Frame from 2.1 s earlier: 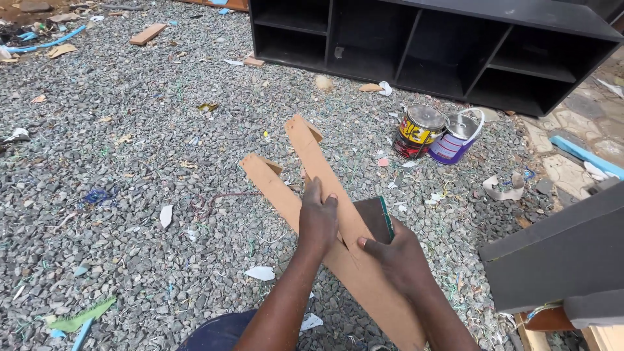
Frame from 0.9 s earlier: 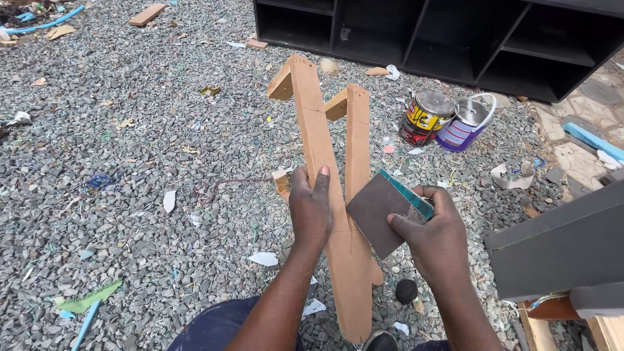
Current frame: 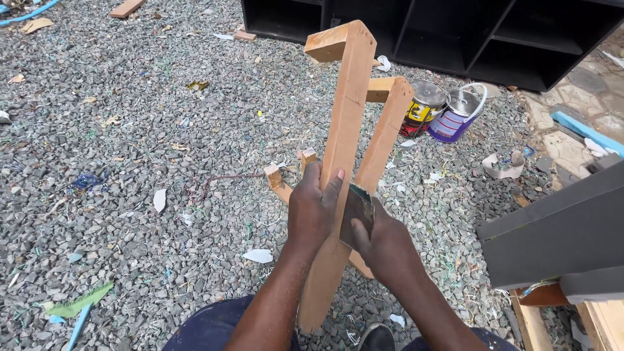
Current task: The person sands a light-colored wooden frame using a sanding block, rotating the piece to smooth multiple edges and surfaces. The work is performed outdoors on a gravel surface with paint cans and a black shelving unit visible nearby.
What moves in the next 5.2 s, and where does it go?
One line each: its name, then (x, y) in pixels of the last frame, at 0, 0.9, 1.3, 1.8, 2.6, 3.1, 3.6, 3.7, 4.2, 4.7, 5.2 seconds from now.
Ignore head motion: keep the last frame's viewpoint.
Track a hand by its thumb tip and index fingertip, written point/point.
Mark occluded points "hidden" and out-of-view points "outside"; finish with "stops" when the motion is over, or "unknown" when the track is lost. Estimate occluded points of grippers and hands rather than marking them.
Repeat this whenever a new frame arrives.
V-shaped wooden frame: (341, 180) (352, 165) (357, 182) (354, 198) (349, 225) (344, 224) (337, 226) (336, 227) (338, 224) (329, 189) (294, 245)
folded dark sandpaper with teal backing: (357, 214) (366, 190) (381, 199) (407, 174) (389, 186) (387, 190) (384, 194) (384, 195) (395, 190) (358, 186) (360, 187)
left hand: (339, 171)/(330, 179) (350, 178)/(344, 178) (354, 192)/(345, 201) (348, 190)/(350, 192) (307, 160)/(339, 160) (320, 162)/(343, 167) (312, 166)/(334, 167) (311, 164)/(331, 164) (305, 159)/(332, 165) (324, 165)/(333, 200) (340, 188)/(356, 212)
right hand: (356, 222)/(360, 201) (358, 206)/(365, 177) (375, 214)/(368, 203) (425, 173)/(425, 170) (405, 180)/(403, 184) (403, 186)/(403, 190) (398, 188)/(398, 192) (398, 188)/(397, 192) (405, 179)/(406, 189) (360, 209)/(368, 205) (357, 176)/(359, 164)

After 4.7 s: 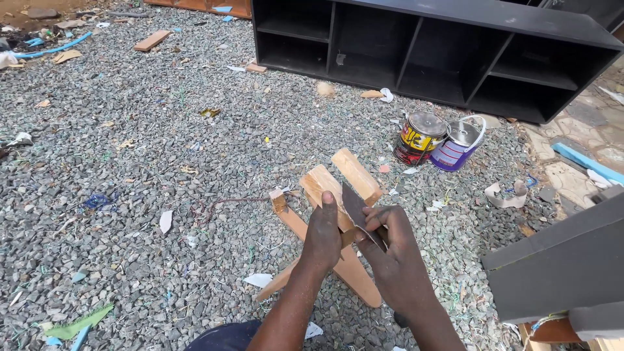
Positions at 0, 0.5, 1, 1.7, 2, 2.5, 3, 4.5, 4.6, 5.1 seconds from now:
V-shaped wooden frame: (331, 214) (296, 268) (299, 283) (300, 278) (303, 279) (303, 278) (337, 221) (307, 259) (308, 256) (286, 241)
folded dark sandpaper with teal backing: (359, 213) (362, 213) (375, 216) (372, 209) (365, 223) (373, 205) (385, 214) (393, 236) (399, 238) (365, 237)
left hand: (327, 191)/(335, 226) (342, 214)/(358, 238) (355, 217)/(364, 245) (354, 214)/(361, 243) (365, 226)/(363, 245) (352, 211)/(361, 239) (356, 204)/(339, 211) (356, 220)/(351, 230) (347, 221)/(354, 236) (331, 204)/(333, 238)
right hand: (361, 235)/(369, 231) (358, 203)/(361, 191) (369, 209)/(366, 201) (376, 203)/(376, 197) (364, 213)/(363, 200) (372, 203)/(377, 192) (397, 213)/(355, 193) (371, 221)/(374, 225) (389, 224)/(393, 230) (359, 266)/(364, 227)

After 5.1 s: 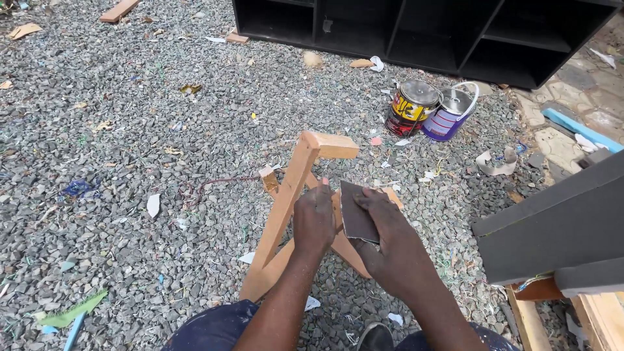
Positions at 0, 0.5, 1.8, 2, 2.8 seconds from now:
V-shaped wooden frame: (278, 219) (253, 208) (268, 205) (265, 208) (255, 207)
folded dark sandpaper with teal backing: (359, 212) (359, 196) (368, 198) (368, 192) (354, 210)
left hand: (323, 179)/(326, 214) (335, 186)/(335, 219) (349, 203)/(347, 233) (346, 204)/(344, 234) (318, 184)/(316, 219)
right hand: (354, 241)/(358, 202) (358, 194)/(354, 173) (364, 203)/(369, 183) (364, 189)/(369, 178) (357, 238)/(346, 205)

